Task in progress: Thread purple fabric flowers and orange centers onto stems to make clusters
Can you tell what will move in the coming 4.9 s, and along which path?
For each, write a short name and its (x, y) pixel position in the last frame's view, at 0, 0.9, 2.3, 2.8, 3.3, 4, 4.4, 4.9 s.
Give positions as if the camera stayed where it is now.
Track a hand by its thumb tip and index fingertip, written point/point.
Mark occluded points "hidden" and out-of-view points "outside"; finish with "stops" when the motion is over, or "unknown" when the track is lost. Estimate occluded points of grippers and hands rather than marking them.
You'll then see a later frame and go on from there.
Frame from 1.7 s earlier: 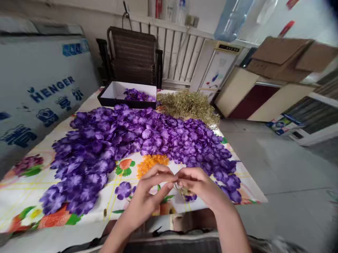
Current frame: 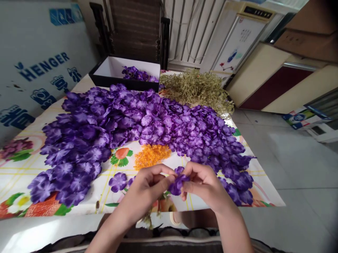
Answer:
green plastic stem sprig: (147, 218) (165, 205) (167, 198) (169, 197) (168, 208) (182, 189) (167, 199) (143, 205)
purple fabric flower: (178, 181) (180, 185) (191, 180) (189, 186) (190, 188) (192, 167) (180, 171) (153, 203)
left hand: (179, 176)/(176, 181) (176, 182)/(178, 191) (177, 177)/(177, 183) (176, 188)/(174, 194) (178, 187)/(175, 195) (174, 183)/(174, 187) (167, 174)/(172, 177) (163, 169)/(166, 174)
right hand: (178, 184)/(185, 184) (176, 184)/(185, 191) (182, 179)/(180, 175) (180, 187)/(181, 189) (177, 187)/(184, 193) (184, 163)/(192, 171) (176, 173)/(181, 178) (182, 174)/(181, 168)

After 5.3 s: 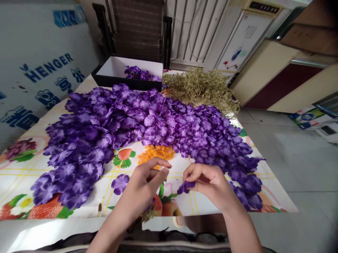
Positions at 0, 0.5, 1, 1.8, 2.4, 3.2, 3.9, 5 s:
green plastic stem sprig: (147, 212) (160, 198) (172, 185) (175, 201) (177, 196) (170, 203) (166, 207) hidden
purple fabric flower: (151, 206) hidden hidden (169, 202) (162, 189) hidden hidden hidden
purple fabric flower: (186, 186) (193, 205) (183, 184) (192, 182) (190, 186) (180, 182) (177, 190) (175, 192)
left hand: (171, 167)/(172, 172) (187, 197)/(186, 204) (179, 184)/(178, 195) (181, 178)/(178, 189) (182, 181)/(179, 195) (180, 181)/(174, 194) (179, 185)/(169, 198) (193, 208)/(194, 213)
right hand: (183, 184)/(189, 186) (186, 196)/(194, 211) (176, 192)/(172, 179) (184, 180)/(187, 176) (185, 185)/(193, 194) (182, 182)/(186, 192) (177, 186)/(181, 198) (183, 177)/(188, 180)

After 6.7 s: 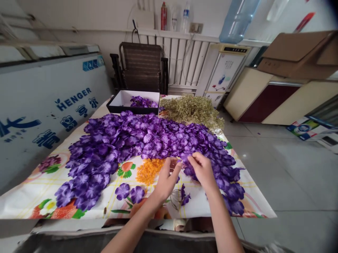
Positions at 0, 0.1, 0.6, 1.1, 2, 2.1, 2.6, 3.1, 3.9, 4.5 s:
small purple petal piece: (184, 159) (183, 159) (170, 164) (154, 169) (157, 183) (158, 185) (157, 177) (158, 177) (166, 176) (167, 175)
left hand: (180, 162)/(181, 164) (184, 158)/(183, 165) (154, 151)/(156, 154) (155, 172)/(157, 183) (157, 184)/(165, 182) (158, 185)/(165, 183) (155, 182)/(153, 179) (158, 178)/(158, 188) (164, 172)/(161, 185) (134, 169)/(132, 178)
right hand: (187, 155)/(189, 162) (182, 156)/(183, 163) (155, 172)/(156, 169) (172, 164)/(171, 170) (162, 184)/(158, 185) (163, 186)/(159, 187) (161, 181)/(165, 186) (160, 177)/(164, 182) (172, 179)/(169, 186) (167, 169)/(171, 175)

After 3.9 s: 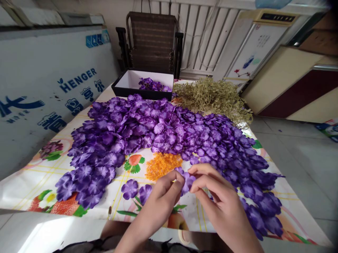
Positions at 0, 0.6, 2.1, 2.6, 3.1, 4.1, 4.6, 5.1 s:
small purple petal piece: (187, 181) (189, 179) (196, 173) (174, 177) (174, 176) (129, 154) (138, 156) (139, 158)
large purple petal piece: hidden hidden (169, 181) (173, 183) (174, 180) (129, 155) (138, 158) (139, 159)
left hand: (184, 175)/(180, 192) (144, 166)/(142, 178) (166, 173)/(158, 189) (172, 178)/(173, 189) (175, 180)/(176, 183) (128, 157)/(123, 151) (137, 161)/(134, 154) (138, 161)/(135, 154)
right hand: (196, 185)/(194, 197) (190, 173)/(193, 179) (196, 176)/(198, 162) (179, 177)/(183, 182) (178, 176)/(181, 182) (176, 181)/(170, 181) (174, 188)/(168, 185) (171, 181)/(168, 185)

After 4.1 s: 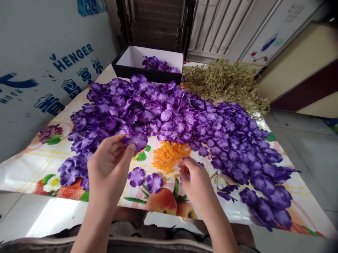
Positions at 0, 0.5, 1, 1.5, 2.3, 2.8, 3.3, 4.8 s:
small purple petal piece: (136, 140) (146, 143) (147, 145) (157, 149) (182, 162) (185, 169) (226, 163) hidden
large purple petal piece: (136, 142) (147, 145) (148, 146) (158, 150) (182, 163) (185, 171) (226, 164) hidden
small purple petal piece: (187, 179) (187, 179) (187, 179) (187, 179) (187, 179) (187, 179) (187, 179) (195, 172)
left hand: (135, 144)/(129, 137) (145, 148)/(141, 140) (146, 149)/(142, 141) (157, 153)/(153, 144) (179, 167)/(178, 149) (178, 171)/(180, 149) (172, 162)/(176, 155) (200, 173)/(193, 185)
right hand: (184, 170)/(178, 170) (181, 177)/(176, 174) (179, 170)/(177, 175) (185, 169)/(180, 167) (187, 168)/(185, 172) (186, 170)/(185, 160) (220, 164)/(220, 161) (203, 173)/(202, 154)

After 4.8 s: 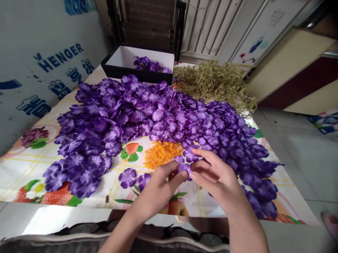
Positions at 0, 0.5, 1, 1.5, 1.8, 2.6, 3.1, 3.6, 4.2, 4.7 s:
small purple petal piece: (185, 170) (188, 170) (186, 167) (197, 159) (195, 161) (195, 159) (194, 159) (198, 176) (195, 156) (194, 159)
large purple petal piece: hidden hidden hidden hidden hidden hidden (143, 123) (177, 147) (191, 160) (192, 164)
left hand: (189, 171)/(183, 183) (186, 165)/(184, 160) (183, 162)/(177, 159) (176, 167)/(178, 165) (180, 177)/(184, 171) (155, 127)/(154, 126) (147, 119)/(146, 118) (165, 144)/(166, 136) (187, 160)/(180, 141) (185, 163)/(180, 140)
right hand: (192, 171)/(191, 152) (194, 168)/(195, 147) (195, 165)/(197, 147) (197, 161)/(195, 158) (199, 159)/(201, 148) (198, 159)/(197, 152) (195, 159)/(194, 154) (200, 175)/(202, 174) (196, 162)/(205, 169) (197, 166)/(203, 162)

